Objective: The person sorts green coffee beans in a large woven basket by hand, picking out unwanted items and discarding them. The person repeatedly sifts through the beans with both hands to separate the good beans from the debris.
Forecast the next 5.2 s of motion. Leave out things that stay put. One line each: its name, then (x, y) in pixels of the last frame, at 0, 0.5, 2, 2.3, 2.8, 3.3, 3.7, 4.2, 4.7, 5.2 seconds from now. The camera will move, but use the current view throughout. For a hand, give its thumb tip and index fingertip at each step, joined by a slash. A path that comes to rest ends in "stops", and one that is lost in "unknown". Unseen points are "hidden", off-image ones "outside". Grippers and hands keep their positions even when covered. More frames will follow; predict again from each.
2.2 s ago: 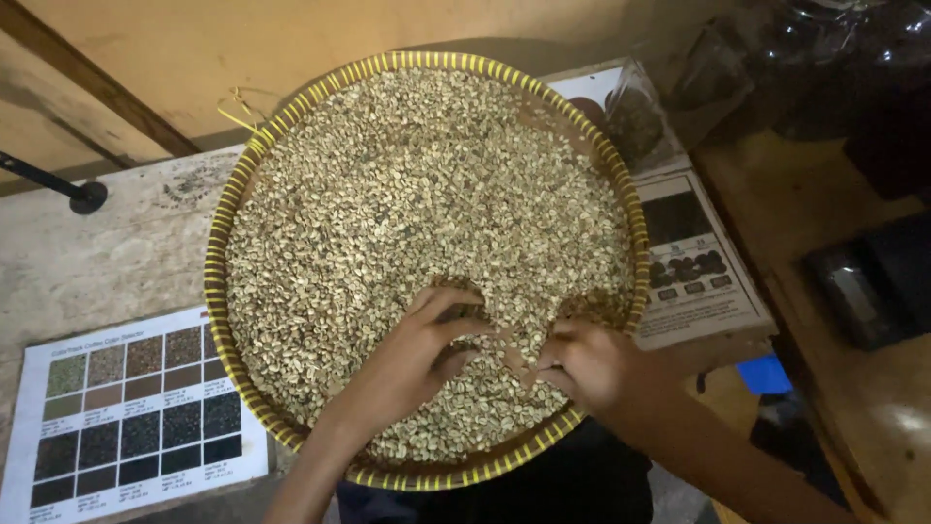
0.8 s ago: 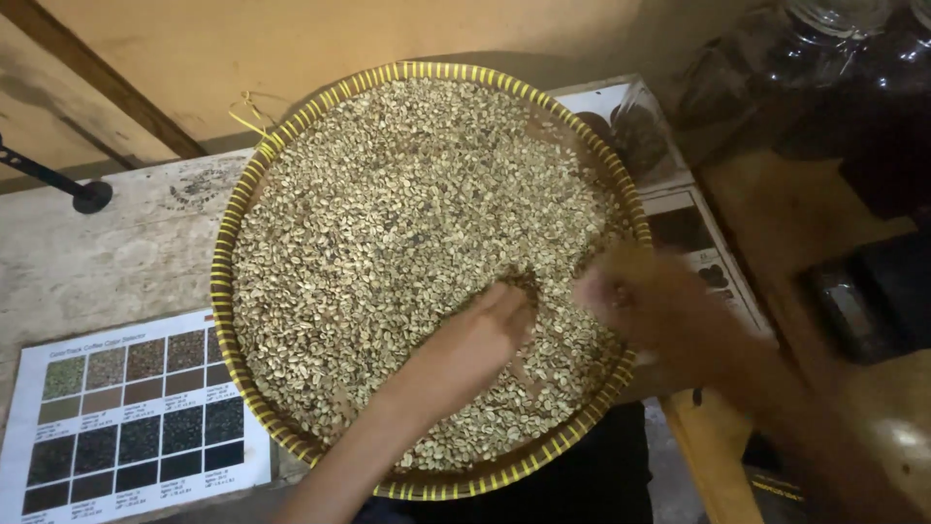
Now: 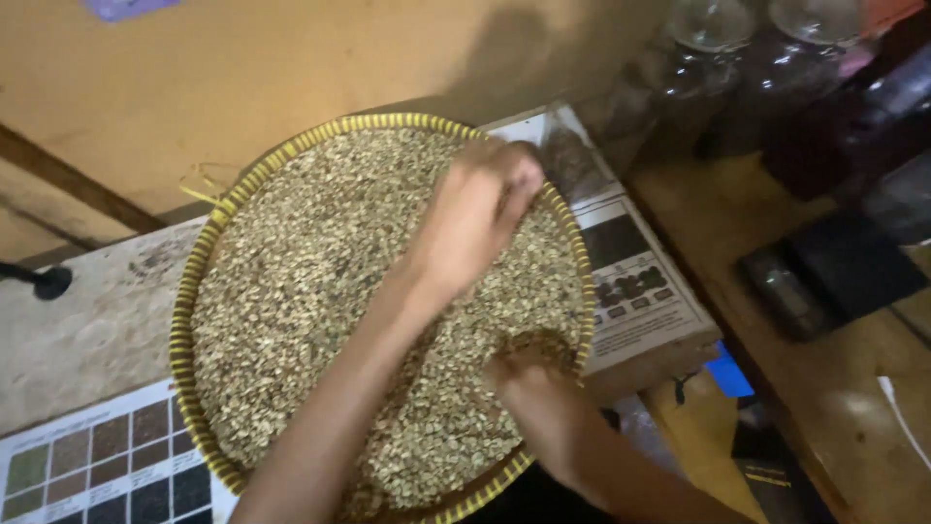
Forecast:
left hand: (512, 178)/(524, 204) (547, 134)/(561, 152) (279, 317)/(281, 288) (331, 350)/(346, 306) (324, 319)/(349, 296) (319, 327)/(325, 294) (373, 360)/(387, 327) (322, 326)/(339, 305) (326, 325)/(342, 309) (332, 327)/(342, 316)
right hand: (532, 390)/(506, 382) (499, 362)/(511, 391) (321, 381)/(311, 336) (409, 269)/(389, 245) (371, 399)/(357, 358) (449, 243)/(450, 225) (398, 355)/(381, 334) (416, 356)/(417, 346) (419, 331)/(423, 322) (425, 353)/(435, 346)

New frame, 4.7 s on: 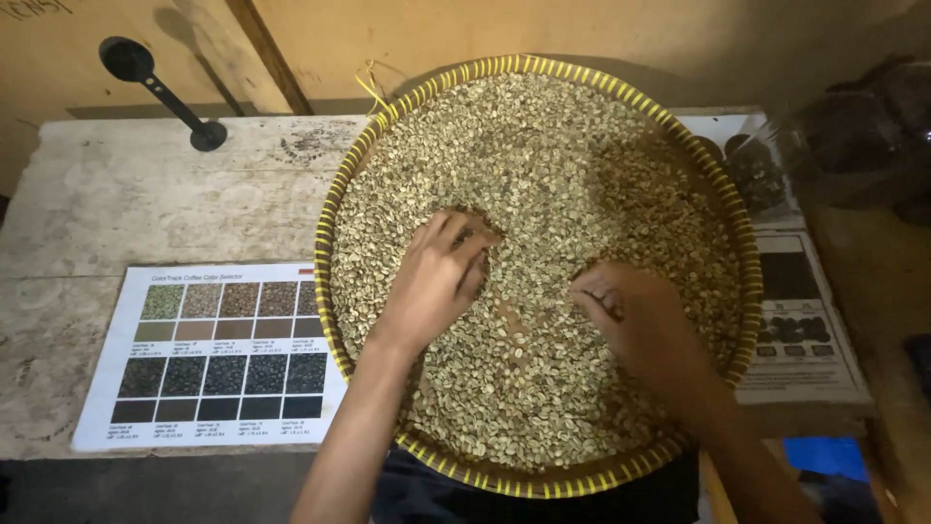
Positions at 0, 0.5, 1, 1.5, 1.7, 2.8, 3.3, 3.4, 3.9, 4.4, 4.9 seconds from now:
left hand: (478, 264)/(497, 253) (485, 268)/(496, 261) (512, 298)/(520, 284) (520, 312)/(526, 311) (519, 313)/(529, 308) (501, 375)/(506, 373) (464, 343)/(462, 342) (465, 338)/(463, 339) (452, 319)/(452, 318) (435, 297)/(436, 292) (437, 301)/(433, 297)
right hand: (568, 301)/(574, 293) (548, 322)/(560, 319) (609, 265)/(598, 266) (878, 101)/(863, 99) (839, 138)/(830, 136) (530, 402)/(531, 396) (524, 387)/(526, 393) (541, 392)/(534, 379) (504, 421)/(489, 400) (546, 314)/(533, 292) (437, 398)/(443, 392)

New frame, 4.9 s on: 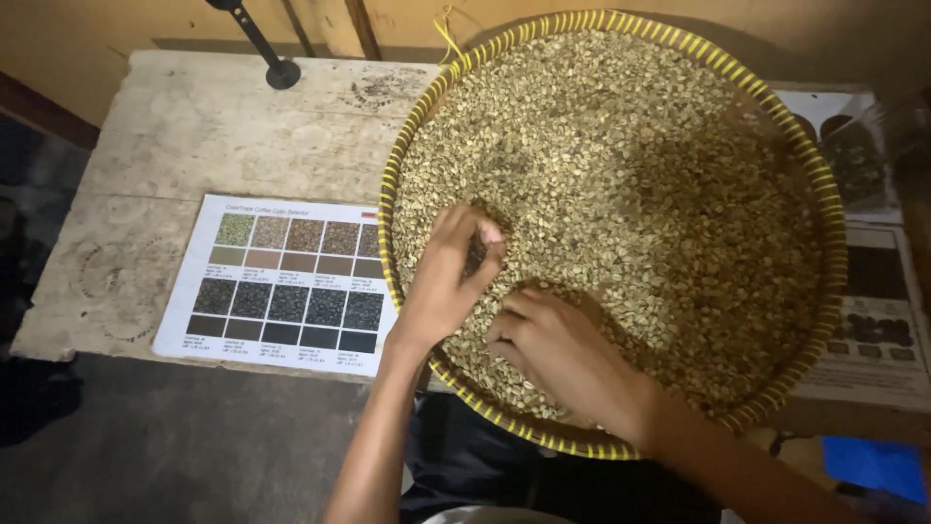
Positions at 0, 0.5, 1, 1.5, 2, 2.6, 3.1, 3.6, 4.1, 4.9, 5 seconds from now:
pile of green coffee beans: (608, 229) (617, 237) (622, 230) (622, 235) (621, 233) (628, 233) (619, 224) (626, 233) (641, 225) (619, 226) (618, 225)
left hand: (501, 254)/(497, 250) (549, 297)/(557, 286) (538, 326)/(553, 320) (504, 355)/(513, 353) (539, 329)/(542, 324) (589, 346)/(595, 329) (621, 336)/(663, 321) (537, 278)/(560, 258) (553, 324)/(585, 327) (566, 290)/(574, 285) (573, 284)/(578, 281)
right hand: (492, 349)/(498, 344) (572, 286)/(552, 269) (582, 392)/(584, 387) (591, 363)/(586, 362) (592, 360)/(582, 357) (605, 328)/(574, 344) (907, 359)/(891, 321) outside (638, 342)/(626, 315) (721, 247)/(713, 233) (689, 266)/(685, 262)

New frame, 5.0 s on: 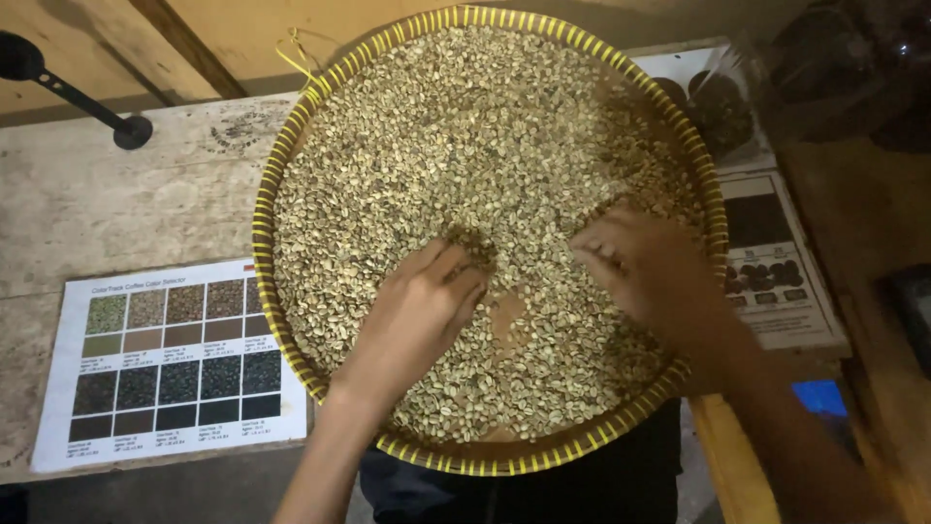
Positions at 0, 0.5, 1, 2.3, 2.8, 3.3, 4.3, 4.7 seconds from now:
left hand: (467, 298)/(475, 293) (486, 293)/(491, 282) (501, 315)/(507, 298) (488, 318)/(492, 311) (472, 324)/(493, 308) (554, 314)/(571, 300) (440, 309)/(454, 308) (459, 284)/(462, 286)
right hand: (578, 255)/(576, 251) (546, 274)/(546, 270) (570, 269)/(565, 255) (518, 273)/(521, 265) (548, 267)/(543, 256) (579, 313)/(581, 318) (797, 318)/(799, 273) (527, 228)/(531, 219)

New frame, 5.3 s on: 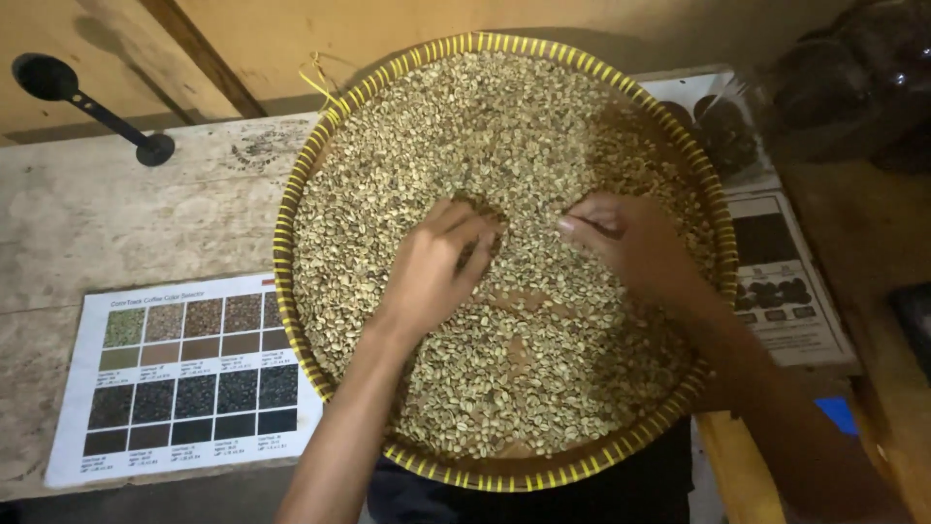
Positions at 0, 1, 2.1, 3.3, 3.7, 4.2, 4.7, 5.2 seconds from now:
left hand: (492, 243)/(496, 241) (495, 249)/(510, 231) (439, 234)/(438, 191) (352, 209)/(371, 189) (499, 283)/(525, 267) (428, 240)/(423, 206) (480, 332)/(483, 284) (399, 203)/(403, 198)
right hand: (561, 225)/(562, 222) (816, 67)/(810, 67) (468, 347)/(451, 313) (386, 325)/(393, 286) (549, 203)/(536, 178) (500, 326)/(483, 282) (572, 202)/(568, 181) (460, 200)/(461, 192)

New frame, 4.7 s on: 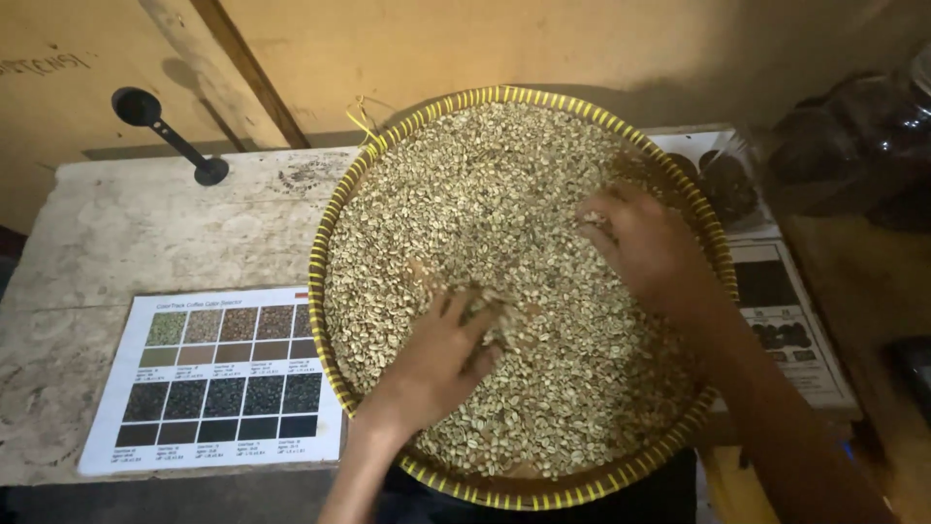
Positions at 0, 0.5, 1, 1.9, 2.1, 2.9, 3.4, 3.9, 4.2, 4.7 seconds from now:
left hand: (497, 349)/(500, 307) (426, 229)/(430, 225) (456, 238)/(461, 232) (465, 237)/(466, 233) (462, 238)/(464, 233) (467, 225)/(479, 228) (491, 227)/(496, 220) (576, 248)/(585, 240) (701, 180)/(705, 182) (777, 138)/(778, 150)
right hand: (585, 237)/(582, 218) (481, 230)/(483, 223) (515, 208)/(512, 193) (502, 206)/(498, 200) (499, 218)/(500, 218) (537, 176)/(537, 164) (547, 195)/(543, 186) (823, 135)/(825, 133) (825, 139)/(851, 126) (848, 169)/(859, 156)

